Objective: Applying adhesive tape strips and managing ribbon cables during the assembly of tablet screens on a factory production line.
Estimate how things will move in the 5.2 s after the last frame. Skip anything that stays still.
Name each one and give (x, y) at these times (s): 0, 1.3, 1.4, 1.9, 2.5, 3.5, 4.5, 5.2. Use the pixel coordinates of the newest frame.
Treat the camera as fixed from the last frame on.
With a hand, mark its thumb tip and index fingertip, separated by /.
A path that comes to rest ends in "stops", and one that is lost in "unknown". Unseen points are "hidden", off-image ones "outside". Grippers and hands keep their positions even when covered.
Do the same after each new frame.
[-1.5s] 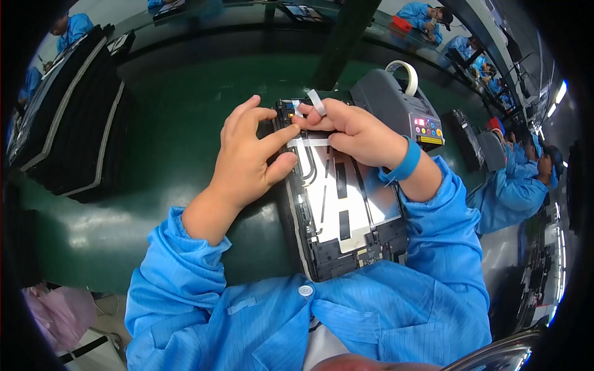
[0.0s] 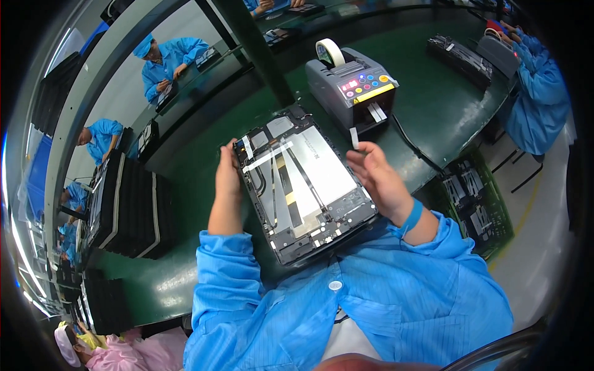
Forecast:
tablet screen assembly: (299, 184) (290, 214) (290, 214) (291, 212) (289, 212) (289, 212) (289, 212) (230, 212)
short white tape strip: (355, 138) (279, 115) (278, 114) (282, 116) (289, 143) (294, 154) (296, 149) (231, 147)
left hand: (221, 146)/(240, 140) (278, 178)/(287, 158) (278, 179)/(287, 159) (281, 177)/(284, 150) (293, 189)/(285, 153) (279, 175)/(289, 152) (288, 192)/(283, 160) (197, 258)/(183, 220)
right hand: (365, 153)/(353, 149) (291, 144)/(287, 120) (291, 145)/(286, 121) (293, 150)/(287, 123) (293, 138)/(297, 137) (294, 151)/(305, 146) (300, 145)/(322, 141) (281, 254)/(276, 176)

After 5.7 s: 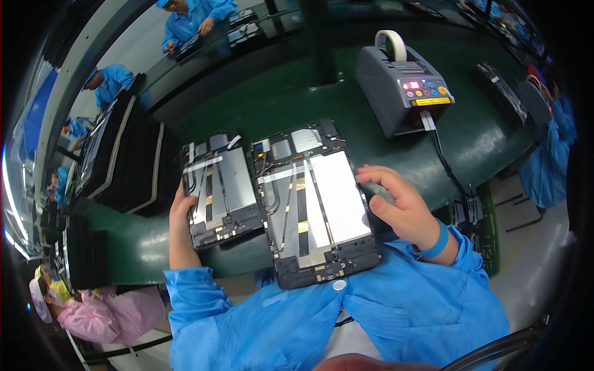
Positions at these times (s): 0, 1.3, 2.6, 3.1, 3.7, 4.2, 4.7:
tablet screen assembly: (221, 188) (222, 181) (219, 149) stops
short white tape strip: (234, 142) (234, 138) (230, 110) stops
short white tape strip: hidden hidden (423, 117) (339, 220) (301, 157) (250, 137) (255, 136)
short white tape strip: hidden hidden (427, 117) (390, 120) (316, 133) (263, 124) (259, 121)
left hand: (191, 200)/(189, 176) (258, 225)/(231, 202) (235, 187)/(218, 164) (337, 237)/(330, 221) (256, 176)/(253, 160) (258, 181)/(263, 173) (254, 183)/(262, 174)
right hand: (368, 203)/(361, 178) (365, 209)/(362, 180) (423, 118)/(416, 131) (341, 233)/(341, 230) (313, 169)/(309, 157) (280, 158)/(261, 138) (279, 150)/(265, 134)

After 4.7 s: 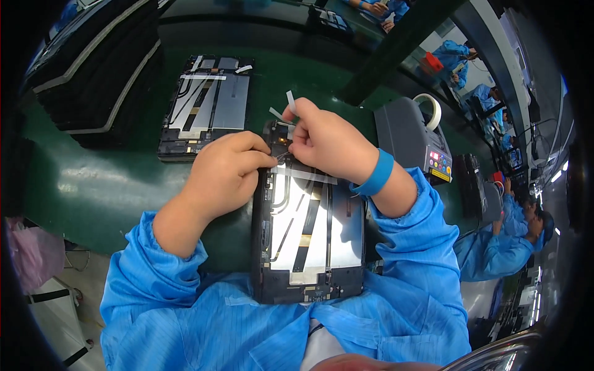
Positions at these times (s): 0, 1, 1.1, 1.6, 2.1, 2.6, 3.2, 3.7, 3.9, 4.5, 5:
short white tape strip: (277, 114) (284, 154) (286, 148) (293, 149) (293, 152) (297, 152) hidden hidden hidden hidden hidden
short white tape strip: (291, 102) (299, 96) (308, 103) (303, 124) (296, 124) (314, 125) (300, 152) (311, 213) (316, 243) (379, 191) (373, 136)
left hand: (253, 166)/(269, 162) (257, 163)/(278, 156) (254, 164)/(279, 156) (255, 165)/(282, 156) (252, 165)/(283, 157) (252, 164)/(284, 156) (254, 165)/(285, 155) (273, 202)/(292, 181) (313, 259)/(317, 244) (349, 183)/(368, 158) (323, 176)/(336, 162)
right hand: (294, 143)/(288, 119) (291, 144)/(298, 122) (297, 142)/(302, 122) (296, 138)/(300, 143) (293, 140)/(300, 140) (316, 151)/(300, 141) (311, 182)/(295, 151) (326, 232)/(326, 228) (320, 257)/(320, 249) (375, 203)/(374, 201) (360, 161)/(369, 145)

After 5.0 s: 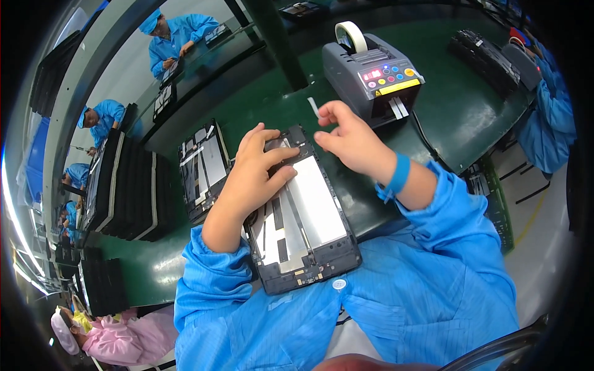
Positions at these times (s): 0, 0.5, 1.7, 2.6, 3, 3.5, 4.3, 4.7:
tablet screen assembly: (293, 210) (293, 210) (293, 210) (192, 167) (201, 163) stops
tablet screen assembly: hidden hidden hidden (306, 211) (306, 211) (306, 211) (312, 193) (312, 197)
short white tape strip: (314, 107) (299, 111) (302, 148) (189, 111) (206, 122) (203, 127) stops
short white tape strip: hidden hidden hidden (392, 109) (392, 109) (392, 109) (393, 103) (370, 129)
short white tape strip: hidden hidden hidden (397, 106) (397, 106) (397, 106) (398, 103) (381, 131)
left hand: (290, 172)/(293, 154) (290, 171)/(294, 151) (294, 154)/(289, 142) (135, 199)/(156, 169) (155, 178)/(173, 162) (164, 179)/(174, 169) (265, 210)/(260, 189) (305, 232)/(297, 200)
right hand: (317, 136)/(319, 115) (301, 143)/(302, 119) (298, 142)/(315, 137) (211, 164)/(221, 130) (220, 164)/(233, 143) (217, 158)/(224, 137) (397, 105)/(392, 117) (345, 203)/(345, 207)

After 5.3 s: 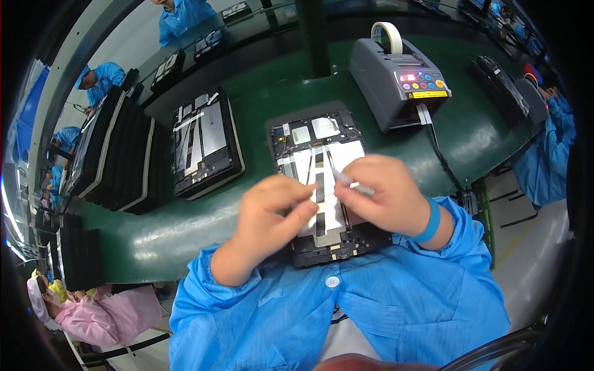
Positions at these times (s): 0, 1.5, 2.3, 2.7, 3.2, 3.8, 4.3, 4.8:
short white tape strip: (363, 189) (275, 109) (284, 101) (286, 109) (287, 109) stops
left hand: (308, 203)/(309, 192) (283, 171)/(280, 151) (281, 169)/(284, 148) (283, 172)/(286, 152) stops
right hand: (338, 197)/(342, 189) (293, 139)/(287, 122) (292, 138)/(294, 116) (293, 142)/(295, 125) (294, 138)/(297, 125) stops

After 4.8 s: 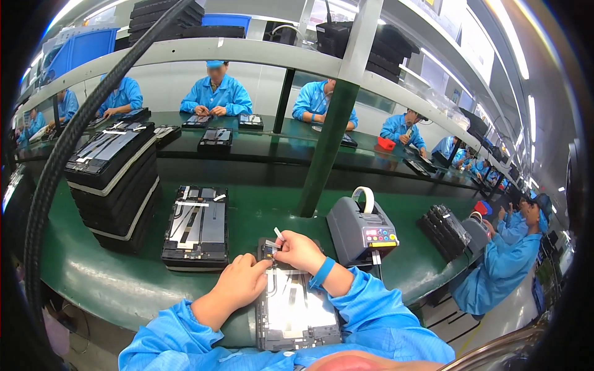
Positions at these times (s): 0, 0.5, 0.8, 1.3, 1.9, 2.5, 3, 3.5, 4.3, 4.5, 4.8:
short white tape strip: (278, 233) (277, 233) (277, 234) (276, 233) (250, 242) (249, 248) (249, 240) (254, 245) (280, 242) (277, 247) (271, 246)
left hand: (262, 278)/(268, 264) (262, 278)/(268, 264) (262, 278)/(268, 264) (262, 277)/(268, 263) (246, 276)/(253, 261) (245, 273)/(249, 266) (241, 267)/(243, 259) (246, 276)/(251, 263) (262, 279)/(268, 263) stops
right hand: (275, 256)/(279, 248) (275, 256)/(279, 249) (274, 256)/(279, 249) (274, 256)/(278, 248) (259, 255)/(257, 254) (251, 267)/(256, 261) (247, 262)/(253, 255) (256, 259)/(256, 258) (280, 255)/(283, 258) (281, 257)/(284, 258) (277, 254)/(281, 257)

